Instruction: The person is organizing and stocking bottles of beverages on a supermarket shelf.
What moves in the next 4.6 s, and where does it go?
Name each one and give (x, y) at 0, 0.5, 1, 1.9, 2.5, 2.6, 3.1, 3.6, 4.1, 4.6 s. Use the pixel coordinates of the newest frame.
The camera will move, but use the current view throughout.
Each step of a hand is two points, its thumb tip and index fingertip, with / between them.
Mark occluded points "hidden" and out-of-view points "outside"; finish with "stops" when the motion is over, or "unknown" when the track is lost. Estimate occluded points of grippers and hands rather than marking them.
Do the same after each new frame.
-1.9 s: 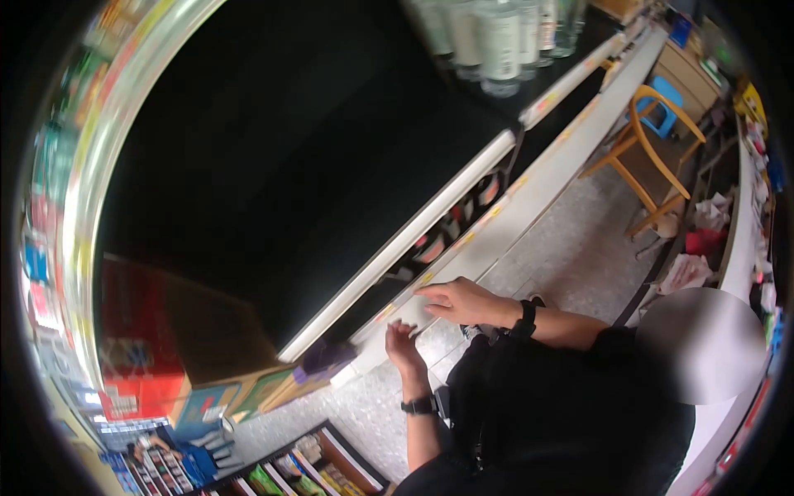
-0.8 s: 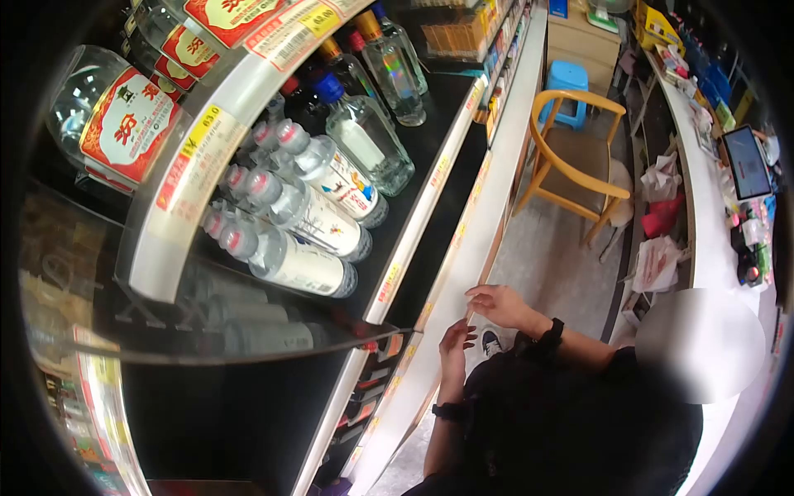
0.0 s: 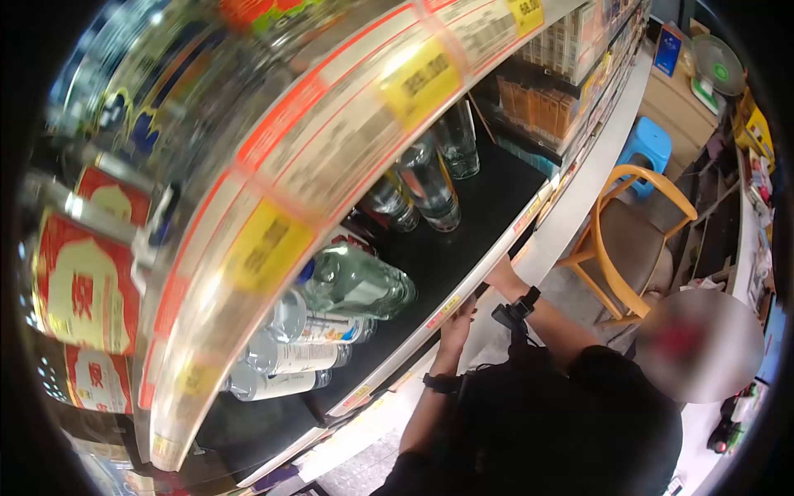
clear bottle with pink cap and red-patterned white label: hidden hidden hidden (434, 382) (446, 450) (438, 459) (342, 483) (278, 473) (278, 464) (281, 457)
left hand: (471, 299)/(471, 295) (466, 285)/(468, 284) (442, 289)/(443, 286) (408, 372)/(416, 366) (420, 441)/(430, 435) (416, 451)/(428, 445) (333, 474)/(346, 466) (278, 477)/(286, 465) (278, 472)/(288, 461) (290, 474)/(301, 469)
right hand: (463, 259)/(466, 254) (467, 253)/(471, 253) (471, 257)/(478, 257) (450, 389)/(460, 365) (446, 465)/(448, 442) (438, 474)/(439, 452) outside/(322, 486) (276, 487)/(263, 474) (268, 476)/(265, 468) (288, 476)/(285, 464)

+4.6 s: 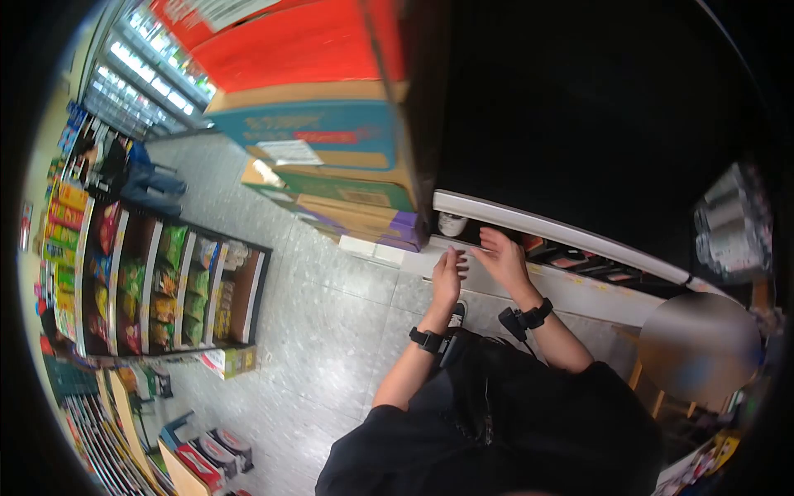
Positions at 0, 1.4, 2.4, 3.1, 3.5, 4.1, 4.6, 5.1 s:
clear bottle with pink cap and white label: hidden hidden hidden hidden hidden (681, 303) (663, 345) (609, 358)
left hand: (449, 250)/(464, 258) (626, 341)/(617, 347) unknown
right hand: (474, 255)/(482, 237) (644, 356)/(643, 353) (697, 309)/(694, 307) (694, 307)/(693, 305) (687, 302)/(685, 296) (672, 325)/(665, 321) (652, 354)/(643, 350) (614, 364)/(607, 354)

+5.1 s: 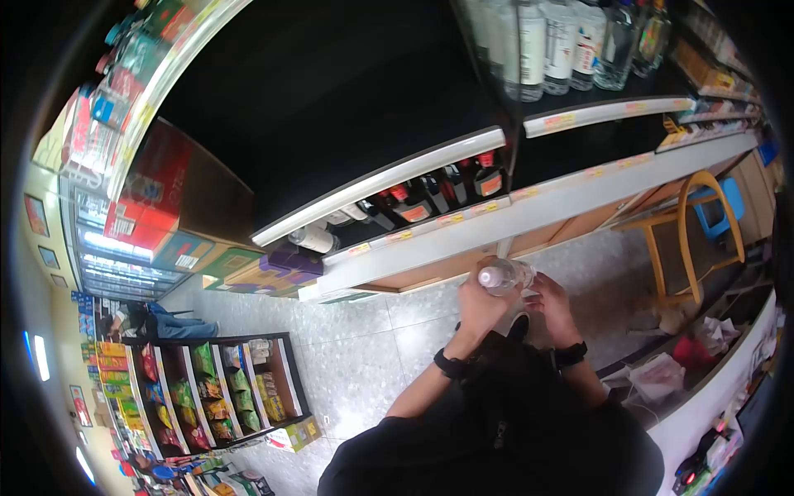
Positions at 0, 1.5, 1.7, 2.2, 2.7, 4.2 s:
clear bottle with pink cap and white label: (504, 277) hidden hidden hidden (337, 230) (337, 230)
left hand: (516, 284)/(491, 259) (339, 229)/(336, 228) (342, 230)/(341, 231) (342, 235)/(339, 232) (415, 250)/(415, 250) (623, 189)/(615, 189)
right hand: (535, 280)/(531, 273) (342, 247)/(346, 232) (343, 247)/(344, 233) (342, 242)/(338, 232) (432, 265)/(426, 247) (633, 177)/(647, 165)

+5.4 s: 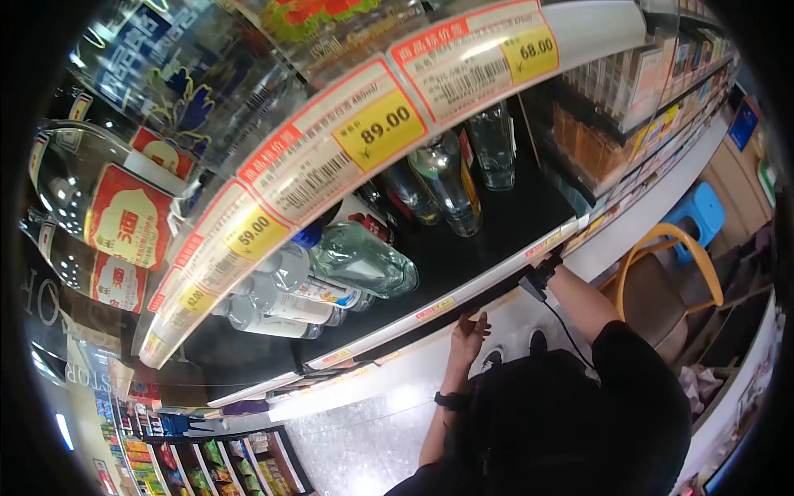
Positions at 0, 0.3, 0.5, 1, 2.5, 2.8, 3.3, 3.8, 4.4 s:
clear bottle with pink cap and pale white label: hidden hidden (538, 262) (477, 321) (297, 430) (253, 420) (250, 403) (255, 396) hidden
left hand: (483, 315)/(478, 310) (484, 315)/(478, 310) (476, 315)/(475, 312) (441, 331)/(443, 326) (297, 413)/(316, 419) (264, 407)/(283, 402) (253, 400)/(273, 390) (249, 396)/(269, 387) (254, 390)/(266, 380)
right hand: (513, 238)/(518, 228) (513, 250)/(525, 235) (509, 266)/(527, 247) (482, 322)/(500, 306) (302, 434)/(304, 415) (265, 426)/(259, 409) (258, 408)/(256, 392) (255, 398)/(261, 390) (266, 387)/(271, 383)

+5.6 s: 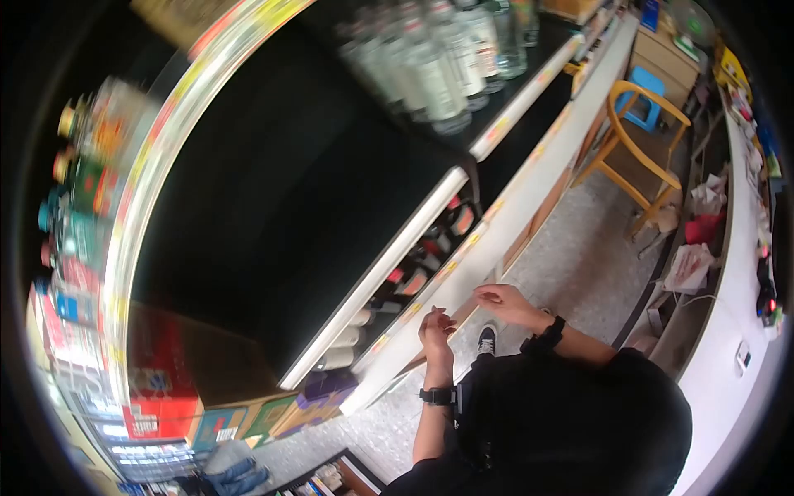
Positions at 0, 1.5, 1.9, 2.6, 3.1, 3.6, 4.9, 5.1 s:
clear bottle with pink cap and blue-patterned white label: hidden hidden hidden hidden (547, 104) (552, 175) (438, 328) (386, 342)
left hand: (436, 309)/(446, 311) (519, 102)/(514, 110) (531, 96)/(524, 105) (550, 93)/(540, 97) (541, 136)/(533, 137) (525, 196)/(519, 196) (412, 340)/(416, 332) (372, 351)/(369, 344)
right hand: (484, 301)/(481, 294) (569, 119)/(566, 122) (565, 104)/(562, 108) (542, 90)/(538, 88) (540, 109)/(541, 92) (547, 174)/(550, 150) (432, 352)/(414, 325) (383, 361)/(362, 337)

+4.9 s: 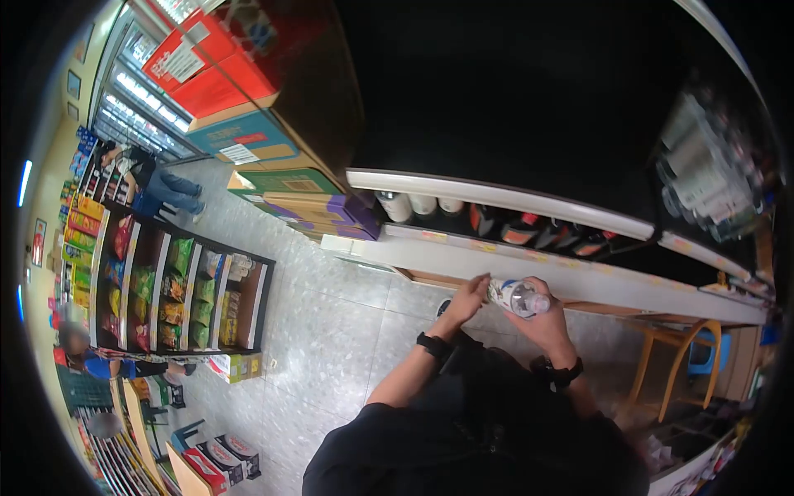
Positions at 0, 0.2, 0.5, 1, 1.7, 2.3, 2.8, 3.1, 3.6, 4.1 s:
clear bottle with pink cap and blue-patterned white label: (517, 296) (478, 255) (465, 233) (460, 225) (454, 222) (465, 219) (465, 219) (465, 219) hidden hidden
left hand: (484, 276)/(486, 273) (451, 243)/(450, 234) (447, 241)/(445, 220) (452, 241)/(442, 214) (454, 232)/(442, 218) (468, 272)/(459, 277) (568, 333)/(544, 343) (578, 338)/(551, 346) (594, 309)/(573, 315) (664, 300)/(657, 298)
right hand: (508, 309)/(525, 278) (468, 267)/(483, 233) (451, 243)/(465, 210) (441, 233)/(458, 207) (442, 217)/(454, 211) (512, 275)/(522, 261) (598, 354)/(602, 348) (619, 352)/(622, 347) (660, 317)/(661, 328) (721, 273)/(731, 273)

